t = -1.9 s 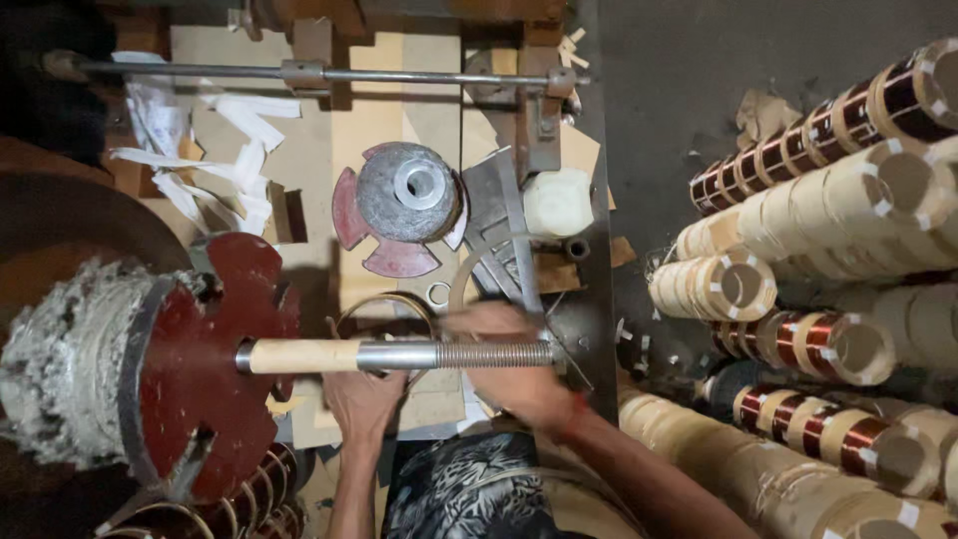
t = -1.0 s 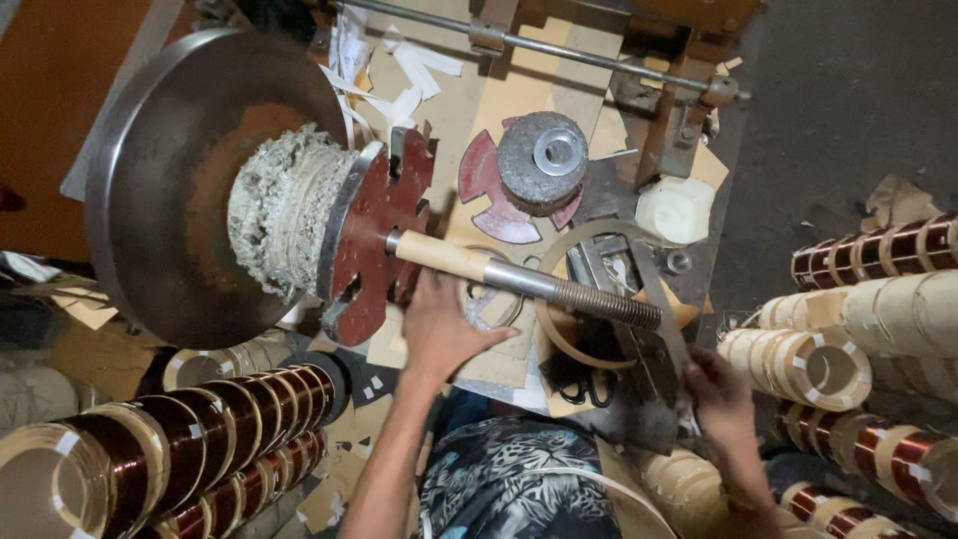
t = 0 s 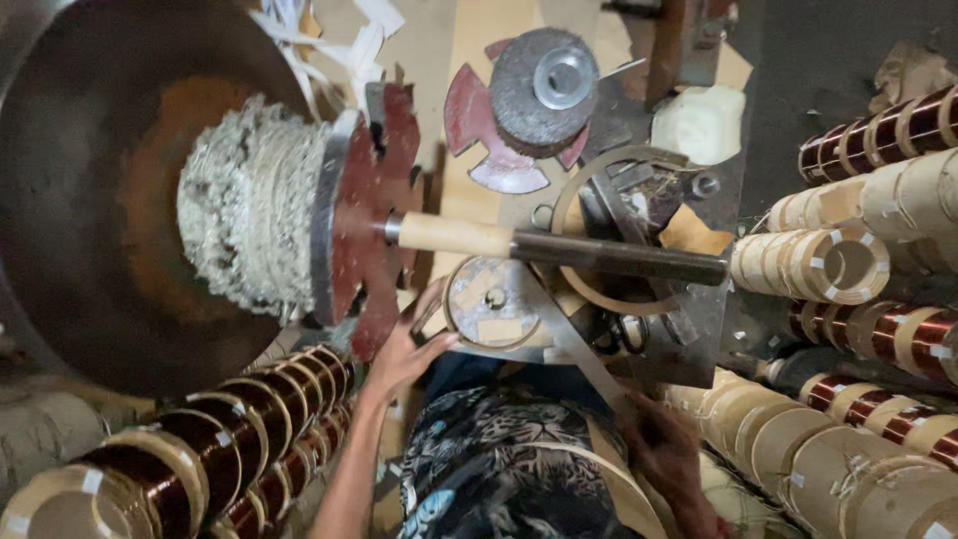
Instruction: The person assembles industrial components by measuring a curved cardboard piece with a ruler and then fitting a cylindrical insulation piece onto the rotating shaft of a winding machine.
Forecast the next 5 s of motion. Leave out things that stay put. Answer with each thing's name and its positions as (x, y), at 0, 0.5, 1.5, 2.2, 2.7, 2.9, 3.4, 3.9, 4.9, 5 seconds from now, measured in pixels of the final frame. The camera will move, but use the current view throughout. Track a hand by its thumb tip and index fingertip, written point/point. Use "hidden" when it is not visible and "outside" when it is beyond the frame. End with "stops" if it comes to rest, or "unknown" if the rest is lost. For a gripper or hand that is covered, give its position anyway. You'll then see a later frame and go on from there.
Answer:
steel ruler: (576, 347) (528, 340) (531, 339) (511, 331) (525, 339) (528, 340) (525, 343) (521, 339) (615, 291) (621, 284)
cardboard-wrapped metal cylinder: (493, 302) (489, 311) (493, 316) (491, 312) (493, 309) (495, 310) (491, 311) (487, 309) (470, 321) (470, 321)
left hand: (454, 332)/(440, 281) (428, 301)/(444, 281) (439, 304)/(444, 288) (440, 299)/(440, 292) (442, 298)/(445, 285) (443, 300)/(445, 284) (441, 300)/(441, 282) (434, 300)/(436, 285) (396, 298)/(383, 287) (400, 273)/(387, 263)
right hand: (624, 423)/(631, 395) (603, 410)/(597, 372) (596, 387)/(590, 354) (548, 335)/(541, 364) (543, 329)/(535, 366) (537, 330)/(533, 365) (535, 336)/(529, 359) (545, 327)/(529, 347) (631, 348)/(626, 337) (631, 340)/(628, 331)

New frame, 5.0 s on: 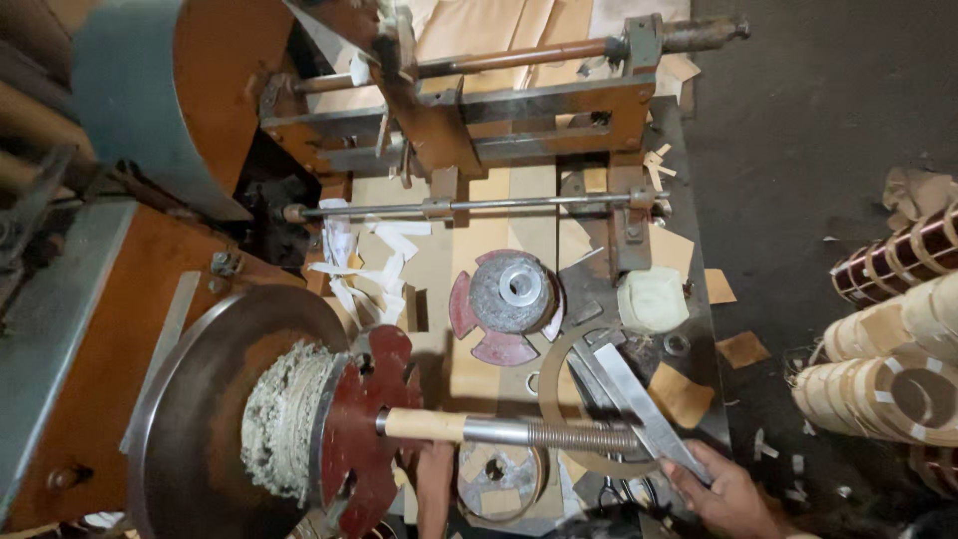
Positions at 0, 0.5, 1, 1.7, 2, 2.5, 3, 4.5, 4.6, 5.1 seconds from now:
steel ruler: (647, 410) (683, 405) (687, 380) (486, 288) (468, 250) (495, 214) (560, 214) (690, 489) (691, 487) (678, 486)
short curved cardboard piece: (409, 308) (398, 283) (405, 291) (412, 282) (412, 270) (452, 352) (371, 483) outside outside outside
left hand: (444, 411)/(436, 403) (438, 325)/(428, 324) (434, 324)/(423, 322) (418, 343)/(407, 337) (358, 350)/(345, 348) (346, 370)/(333, 369) (341, 489)/(349, 456) outside/(584, 514) (517, 538)/(587, 512) (502, 518)/(580, 499)
right hand: (665, 468)/(664, 458) (702, 454)/(707, 437) (701, 436)/(706, 423) (498, 314)/(506, 281) (460, 259)/(447, 243) (474, 212)/(460, 202) (529, 227)/(517, 181) (667, 530)/(640, 491) (666, 528)/(639, 489) (647, 522)/(625, 485)

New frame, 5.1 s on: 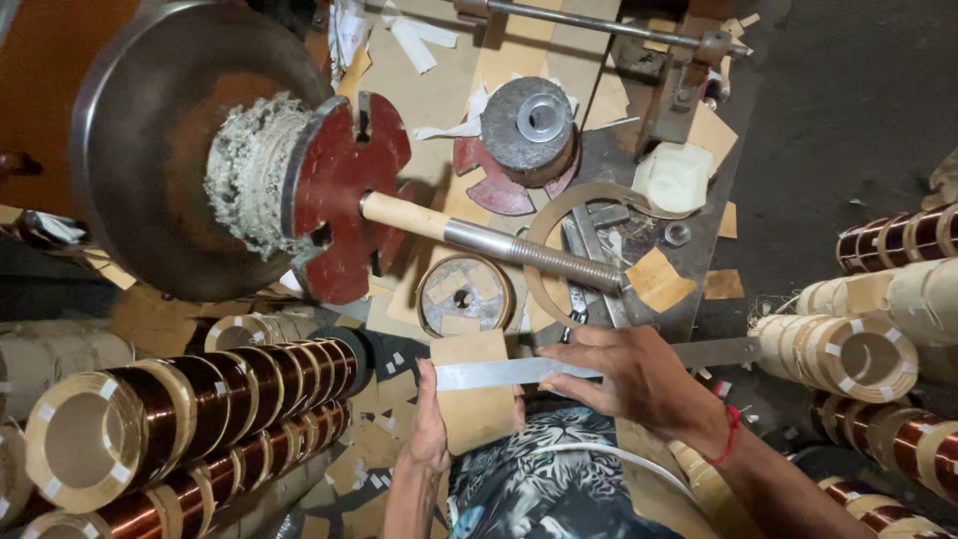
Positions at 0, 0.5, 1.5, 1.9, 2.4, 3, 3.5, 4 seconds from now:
steel ruler: (596, 364) (591, 361) (600, 371) (608, 376) (612, 384) (578, 340) (630, 370) (521, 437)
long curled cardboard strip: (590, 255) (590, 255) (590, 255) (590, 255) (590, 255) (590, 255) (530, 402) (365, 478)
short curved cardboard piece: (474, 391) (471, 384) (485, 395) (481, 394) (482, 394) (475, 412) (480, 423) (330, 464)
left hand: (417, 360)/(500, 362) (417, 352)/(503, 362) (441, 374)/(516, 375) (438, 373)/(508, 369) (440, 377)/(502, 370) (475, 408)/(500, 372) (456, 400)/(493, 370) (320, 489)/(426, 430)
right hand: (553, 388)/(544, 353) (548, 382)/(544, 353) (565, 393)/(556, 356) (565, 393)/(555, 363) (569, 401)/(561, 373) (574, 352)/(569, 303) (609, 434)/(611, 439) (548, 481)/(540, 441)

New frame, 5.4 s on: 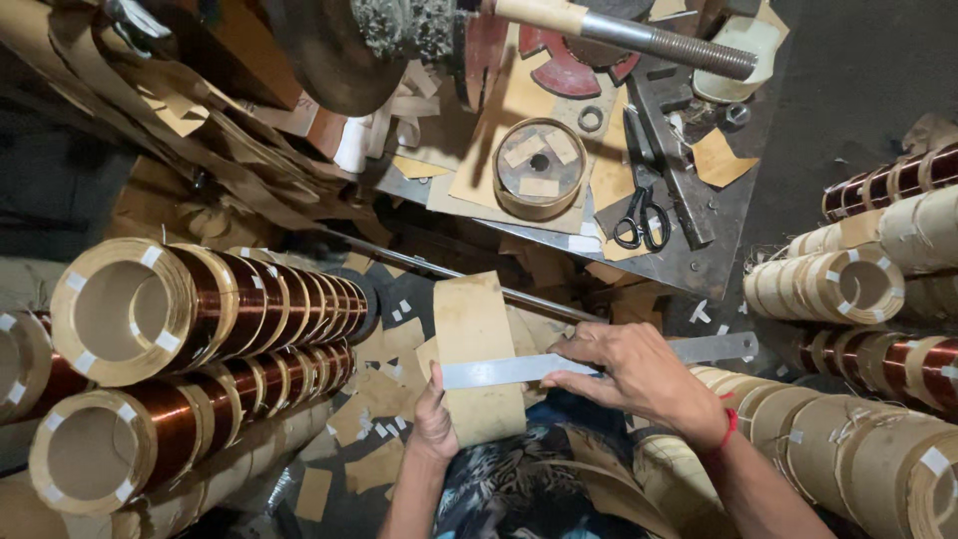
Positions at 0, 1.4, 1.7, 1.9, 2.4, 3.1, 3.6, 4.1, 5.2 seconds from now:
steel ruler: (599, 359) (603, 347) (615, 346) (618, 346) (612, 354) (556, 349) (560, 378) (638, 324) (638, 332)
long curled cardboard strip: (479, 359) (490, 351) (497, 350) (498, 349) (499, 351) (506, 325) (493, 338) (518, 360) (524, 363)
short curved cardboard piece: (431, 359) (441, 358) (449, 356) (451, 353) (448, 356) (437, 312) (451, 292) (497, 300) (505, 306)
left hand: (430, 364)/(496, 355) (446, 369)/(506, 355) (453, 365)/(525, 355) (453, 361)/(508, 349) (455, 371)/(501, 362) (448, 308)/(489, 276) (416, 310)/(503, 288) (453, 312)/(546, 311) (467, 316)/(544, 317)
right hand: (550, 385)/(550, 356) (557, 373)/(560, 342) (566, 371)/(566, 341) (566, 370)/(571, 347) (574, 365)/(572, 344) (541, 368)/(538, 366) (559, 389)/(552, 360) (584, 345)/(581, 302) (583, 353)/(580, 317)

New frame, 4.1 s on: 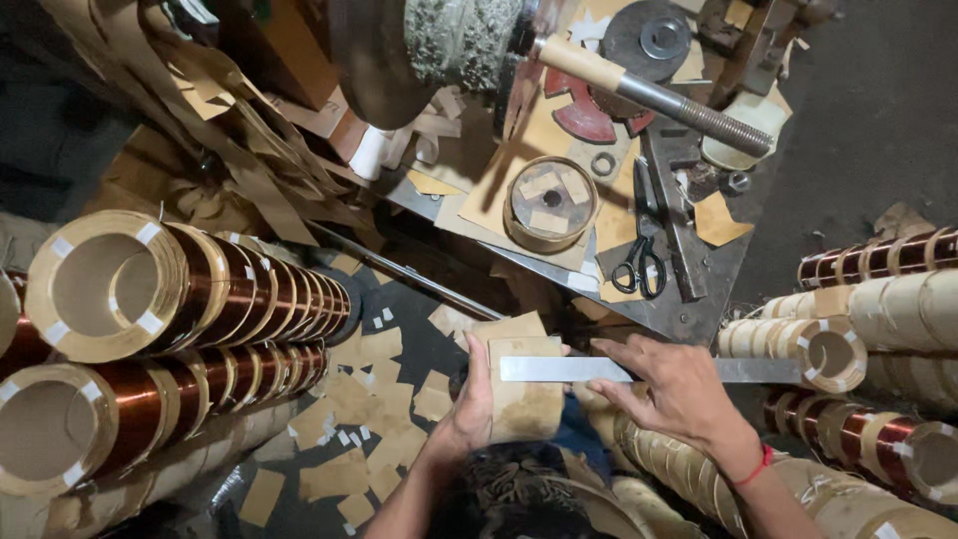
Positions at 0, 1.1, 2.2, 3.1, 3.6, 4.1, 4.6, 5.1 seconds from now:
steel ruler: (651, 370) (653, 376) (656, 380) (638, 383) (631, 391) (630, 344) (685, 202) (692, 159)
long curled cardboard strip: (524, 389) (530, 394) (520, 399) (505, 397) (503, 400) (504, 388) (543, 332) (590, 298)
short curved cardboard piece: (512, 326) (519, 333) (515, 339) (503, 336) (502, 339) (492, 325) (482, 310) hidden
left hand: (468, 332)/(558, 345) (481, 338)/(553, 350) (476, 341)/(542, 355) (461, 338)/(526, 358) (465, 340)/(523, 353) (470, 341)/(519, 342) (499, 320)/(514, 282) (523, 300)/(539, 271)
right hand: (596, 384)/(596, 341) (595, 391)/(592, 355) (594, 395)/(592, 368) (572, 391)/(575, 372) (568, 398)/(570, 375) (627, 337)/(620, 320) (687, 179)/(685, 176) (639, 358)/(633, 265)

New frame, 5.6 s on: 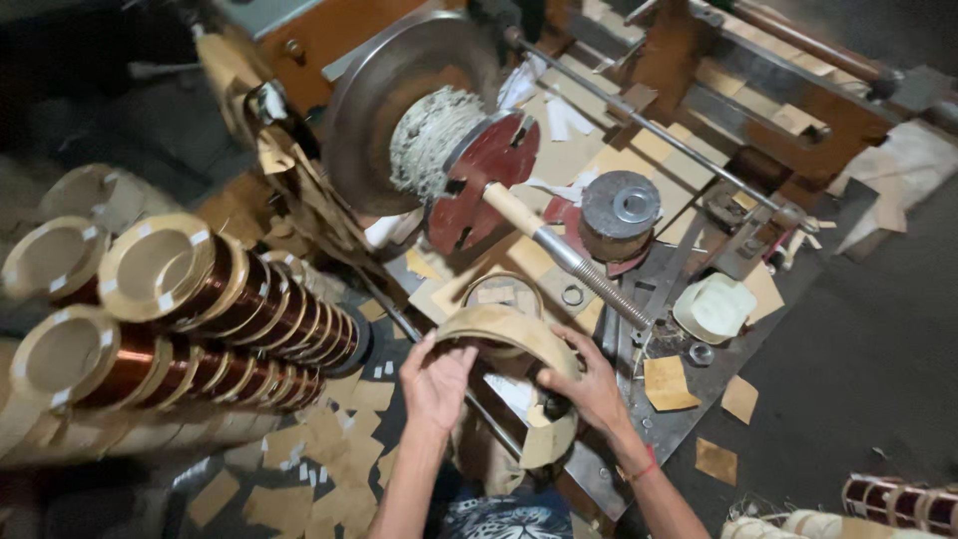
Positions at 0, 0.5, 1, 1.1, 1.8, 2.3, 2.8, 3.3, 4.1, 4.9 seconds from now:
cardboard-wrapped metal cylinder: (503, 304) (503, 304) (503, 304) (503, 304) (496, 326) (500, 333) (499, 324) (493, 318) (487, 322) (478, 315)
long curled cardboard strip: (506, 332) (535, 310) (540, 332) (541, 342) (476, 365) (478, 366) (474, 358) (468, 349) (461, 356) (450, 347)
left hand: (429, 340)/(440, 332) (441, 326)/(438, 298) (459, 307)/(461, 288) (458, 299)/(463, 287) (455, 321)/(468, 314) (465, 340)/(508, 296) (458, 344)/(503, 291) (455, 346)/(492, 283) (456, 360)/(485, 290) (476, 362)/(469, 286)
right hand: (544, 376)/(556, 329) (551, 309)/(546, 308) (562, 327)/(550, 321) (556, 325)/(545, 324) (544, 332)/(533, 331) (555, 338)/(537, 322) (500, 371)/(545, 350) (467, 362)/(538, 336) (451, 348)/(522, 333) (461, 338)/(512, 325)

